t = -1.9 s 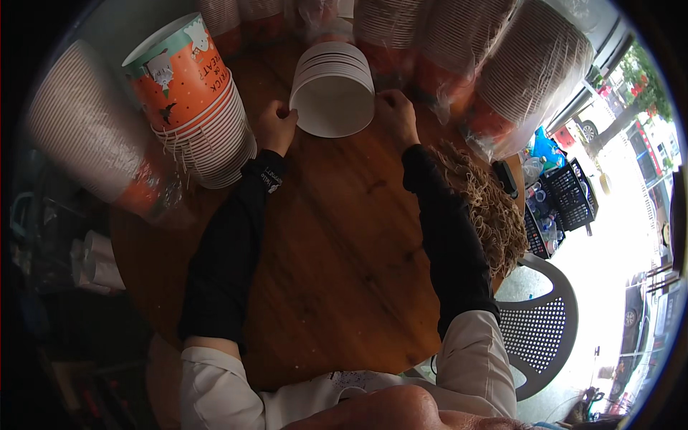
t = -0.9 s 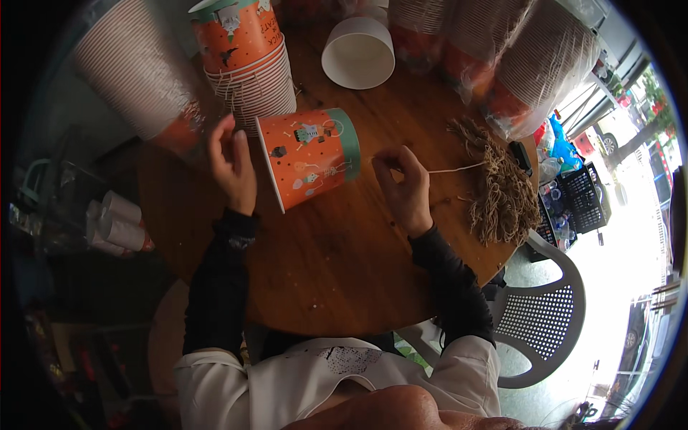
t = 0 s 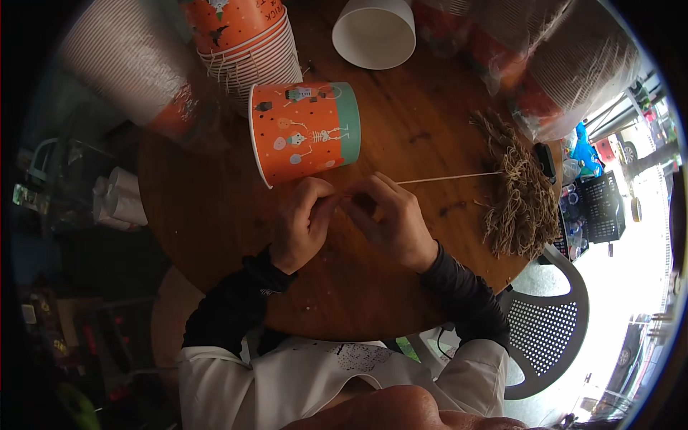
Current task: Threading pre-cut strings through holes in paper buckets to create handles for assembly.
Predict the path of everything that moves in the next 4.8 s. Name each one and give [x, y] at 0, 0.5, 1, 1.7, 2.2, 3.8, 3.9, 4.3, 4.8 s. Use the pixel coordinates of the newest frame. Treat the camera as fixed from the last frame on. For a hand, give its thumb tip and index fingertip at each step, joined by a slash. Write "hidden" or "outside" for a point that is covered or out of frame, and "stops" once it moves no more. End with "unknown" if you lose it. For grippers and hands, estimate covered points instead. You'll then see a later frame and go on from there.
orange Halloween paper bucket: [304, 131] [304, 131] [304, 131] [324, 134] [324, 135] [319, 121] [320, 121] [332, 131] [324, 128]
piece of twine string: [428, 180] [417, 183] [422, 184] [417, 177] [418, 181] [426, 195] [430, 197] [391, 209] [383, 206]
left hand: [335, 195]/[335, 195] [334, 206]/[333, 201] [323, 209]/[316, 195] [338, 207]/[333, 181] [338, 209]/[333, 185] [367, 177]/[373, 170] [369, 181]/[375, 175] [367, 182]/[371, 181] [364, 180]/[369, 175]
right hand: [352, 203]/[353, 193] [356, 209]/[355, 200] [357, 208]/[361, 203] [350, 198]/[352, 191] [351, 195]/[352, 191] [384, 204]/[381, 196] [386, 201]/[384, 193] [409, 181]/[412, 172] [384, 198]/[389, 185]

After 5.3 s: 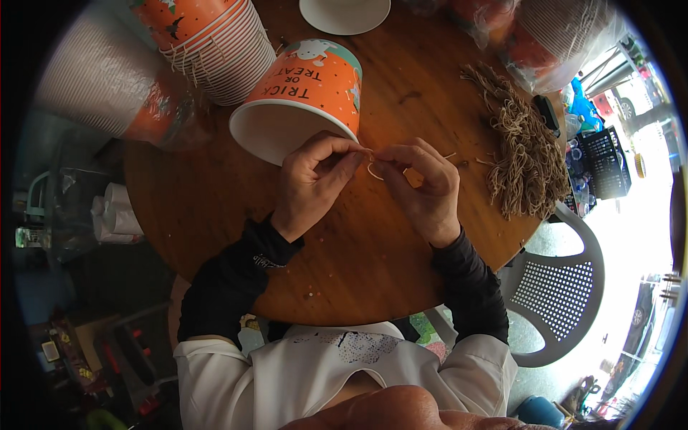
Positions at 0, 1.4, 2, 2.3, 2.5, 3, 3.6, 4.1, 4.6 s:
orange Halloween paper bucket: [301, 100] [315, 99] [305, 100] [305, 99] [308, 102] [312, 103] [309, 100] [305, 101] [317, 98]
piece of twine string: [375, 174] [368, 155] [403, 183] [404, 183] [405, 184] [401, 183] [377, 156] [377, 160] [389, 156]
left hand: [359, 157]/[363, 147] [360, 153]/[369, 151] [361, 158]/[363, 152] [360, 161]/[364, 162] [357, 154]/[363, 158] [356, 152]/[365, 152] [360, 159]/[365, 152] [360, 156]/[360, 152] [343, 154]/[365, 133]
right hand: [380, 165]/[381, 152] [378, 161]/[378, 153] [378, 168]/[380, 160] [378, 165]/[380, 156] [377, 163]/[378, 154] [376, 167]/[376, 156] [388, 154]/[388, 156] [395, 147]/[394, 153] [403, 152]/[403, 152]

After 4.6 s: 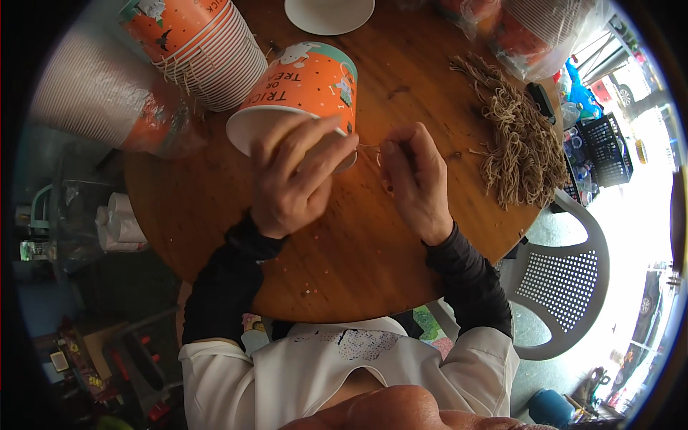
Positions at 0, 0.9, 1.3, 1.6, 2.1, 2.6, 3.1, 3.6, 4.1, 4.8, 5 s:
orange Halloween paper bucket: [300, 99] [331, 216] [335, 210] [339, 212] [377, 188] [314, 133] stops
piece of twine string: [374, 150] [370, 128] [380, 115] [395, 87] [424, 43] [409, 177] [373, 175] [370, 158] stops
left hand: [327, 151]/[347, 129] [349, 105]/[353, 80] [370, 116]/[366, 112] [375, 118]/[364, 118] [337, 106]/[331, 103] [258, 102]/[258, 93] [345, 226]/[384, 239] [372, 246]/[368, 242] [361, 239]/[358, 247] [369, 235]/[365, 234] [364, 229]/[365, 222]
right hand: [388, 146]/[388, 146] [366, 87]/[360, 73] [382, 89]/[373, 62] [417, 30]/[411, 5] [452, 13]/outside [470, 199]/[447, 186] [446, 180]/[428, 178] [381, 250]/[379, 228] [384, 248]/[386, 240] [388, 243]/[390, 231] [407, 213]/[406, 210]

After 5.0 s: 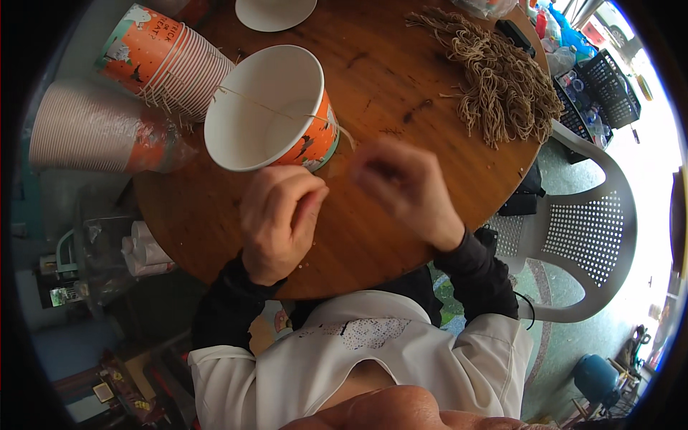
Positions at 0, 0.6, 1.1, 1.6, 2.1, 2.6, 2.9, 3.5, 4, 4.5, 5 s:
piece of twine string: [314, 116] [313, 69] [316, 74] [328, 80] [326, 78] [325, 75] [324, 71] [323, 69] [325, 70] [327, 75] [296, 94]
left hand: [323, 185]/[314, 175] [287, 153]/[293, 126] [294, 157]/[301, 129] [298, 159]/[292, 151] [297, 157]/[285, 152] [299, 153]/[300, 140] [297, 151]/[299, 113] [300, 152]/[308, 101] [297, 152]/[307, 112] [302, 155]/[309, 137] [307, 160]/[304, 151]
right hand: [367, 163]/[365, 160] [373, 106]/[360, 105] [317, 177]/[317, 165] [353, 130]/[350, 134] [331, 153]/[332, 152] [334, 152]/[334, 152] [333, 153]/[333, 154] [333, 148]/[332, 150] [329, 140]/[330, 142] [323, 153]/[327, 140] [330, 115]/[330, 102]

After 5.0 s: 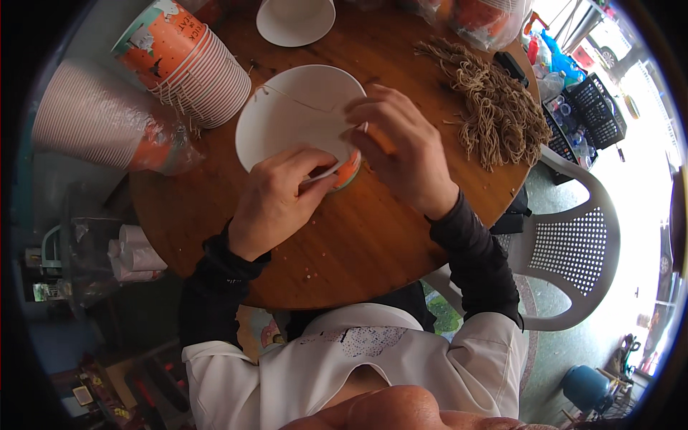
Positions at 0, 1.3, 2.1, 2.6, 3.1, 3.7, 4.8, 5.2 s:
orange Halloween paper bucket: [304, 127] [308, 122] [305, 123] [301, 127] [300, 125] [313, 130] [318, 131] [321, 131]
piece of twine string: [328, 110] [323, 101] [310, 115] [329, 103] [310, 107] [323, 115] [329, 116] [319, 118]
left hand: [331, 173]/[330, 164] [318, 150]/[318, 145] [324, 160]/[328, 152] [314, 156]/[312, 154] [307, 155]/[322, 143] [303, 149]/[314, 142] [306, 155]/[311, 146] [294, 156]/[307, 156]
right hand: [358, 133]/[361, 121] [318, 171]/[300, 131] [335, 147]/[325, 135] [350, 131]/[345, 120] [311, 155]/[306, 142] [329, 151]/[325, 135] [332, 155]/[329, 144] [325, 159]/[317, 145]

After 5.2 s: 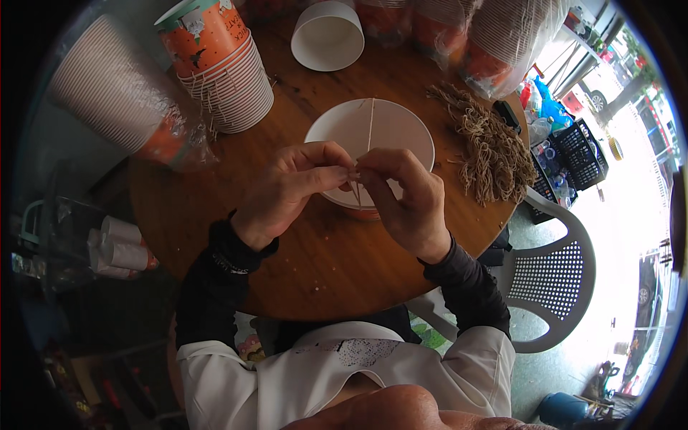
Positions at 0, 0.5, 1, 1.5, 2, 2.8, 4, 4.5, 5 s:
orange Halloween paper bucket: [370, 153] [370, 151] [372, 156] [374, 156] [377, 159] [357, 136] [203, 29] stops
piece of twine string: [370, 142] [374, 142] [383, 146] [388, 133] [425, 130] [369, 187] hidden hidden hidden
left hand: [342, 170]/[353, 172] [359, 173]/[367, 171] [364, 189]/[365, 183] [380, 172]/[383, 154] [379, 196]/[371, 197] [354, 184]/[354, 177] [185, 70]/[183, 67] [182, 19]/[168, 4] [261, 121]/[261, 106]
right hand: [367, 177]/[366, 164] [372, 171]/[368, 163] [392, 153]/[391, 145] [392, 159]/[393, 147] [443, 129]/[441, 117] [402, 216]/[390, 200] [420, 195]/[413, 184] [411, 195]/[407, 183] [459, 145]/[458, 136]

